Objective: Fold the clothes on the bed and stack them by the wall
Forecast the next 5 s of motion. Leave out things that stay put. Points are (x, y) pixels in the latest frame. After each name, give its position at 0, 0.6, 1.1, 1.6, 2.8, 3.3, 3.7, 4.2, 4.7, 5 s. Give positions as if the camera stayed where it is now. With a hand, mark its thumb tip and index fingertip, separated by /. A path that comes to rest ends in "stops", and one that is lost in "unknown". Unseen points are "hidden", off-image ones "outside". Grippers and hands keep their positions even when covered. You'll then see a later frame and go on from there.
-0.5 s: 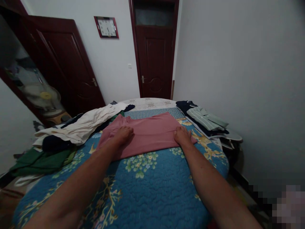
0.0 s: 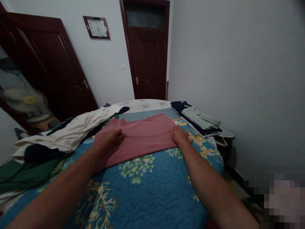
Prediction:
pink T-shirt: (143, 136) (138, 135) (139, 138) (139, 139) (138, 140) (139, 141) (141, 138) (139, 139) (141, 139) (143, 139)
right hand: (174, 131)/(174, 129) (144, 146)/(147, 139) (163, 139)/(171, 132) (176, 134)/(182, 131) (152, 150)/(156, 140) unknown

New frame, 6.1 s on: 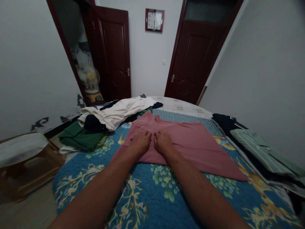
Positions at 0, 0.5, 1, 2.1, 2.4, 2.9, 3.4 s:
pink T-shirt: (177, 143) (173, 143) (169, 142) stops
left hand: (150, 138)/(152, 135) (152, 139)/(146, 130) (151, 138)/(145, 130) (151, 138)/(144, 130) (151, 137)/(144, 130) (148, 136)/(144, 130) (140, 136)/(140, 135)
right hand: (155, 137)/(155, 136) (161, 134)/(167, 128) (186, 132)/(190, 129) (207, 139)/(206, 141) (207, 143)/(210, 139) stops

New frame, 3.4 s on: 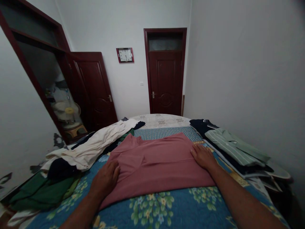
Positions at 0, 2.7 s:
pink T-shirt: (155, 164) (157, 172)
left hand: (119, 167)/(121, 165) (128, 140)/(127, 137)
right hand: (192, 151)/(192, 146) (184, 133)/(184, 132)

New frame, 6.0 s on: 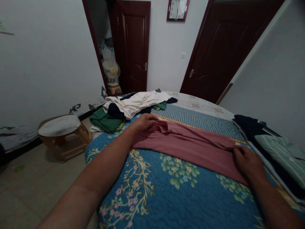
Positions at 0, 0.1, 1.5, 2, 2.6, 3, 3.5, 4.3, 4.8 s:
pink T-shirt: (186, 142) (188, 143) (190, 144) (189, 143) (182, 142) (176, 142) (175, 140) (181, 142) (182, 141)
right hand: (235, 148)/(234, 148) (235, 149)/(234, 149) (237, 149)/(236, 148) (239, 150)/(237, 147) (259, 153)/(250, 151) (242, 142)/(239, 144) (237, 137)/(234, 140) (233, 142)/(234, 142) (238, 143)/(240, 142)

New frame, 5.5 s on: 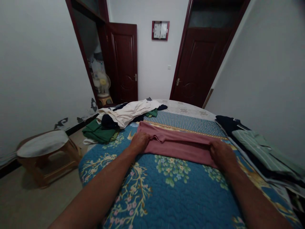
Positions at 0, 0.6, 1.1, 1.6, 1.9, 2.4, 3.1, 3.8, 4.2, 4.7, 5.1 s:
left hand: (149, 138)/(149, 140) (148, 135)/(148, 137) (145, 125)/(147, 124) (144, 125)/(143, 120) (148, 132)/(146, 126) (155, 140)/(154, 141) (153, 131)/(152, 134) (143, 127)/(143, 121) (139, 130)/(143, 125) (140, 130)/(144, 125) (142, 145)/(143, 144)
right hand: (212, 147)/(210, 146) (212, 149)/(208, 147) (212, 149)/(207, 147) (220, 152)/(217, 150) (231, 155)/(228, 154) (228, 156)/(221, 150) (229, 152)/(224, 151) (195, 144)/(192, 140) (160, 134)/(159, 130) (157, 144)/(159, 131) (157, 139)/(158, 132)

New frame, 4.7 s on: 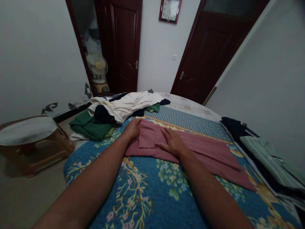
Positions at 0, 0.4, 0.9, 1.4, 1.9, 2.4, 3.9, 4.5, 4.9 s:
pink T-shirt: (182, 147) (183, 148) (183, 148) (184, 148) (177, 144) (177, 143) (173, 141) (182, 147) (183, 147)
left hand: (140, 127)/(145, 121) (142, 146)/(143, 144) (135, 143)/(135, 144) (162, 137)/(165, 130) (158, 138)/(157, 128) (158, 140)/(158, 128) unknown
right hand: (158, 144)/(161, 130) (159, 139)/(161, 130) (159, 141)/(161, 130) (160, 140)/(160, 130) (177, 137)/(182, 131) (214, 143)/(217, 140) (219, 149)/(225, 145) (217, 151)/(222, 147) (221, 151)/(225, 149)

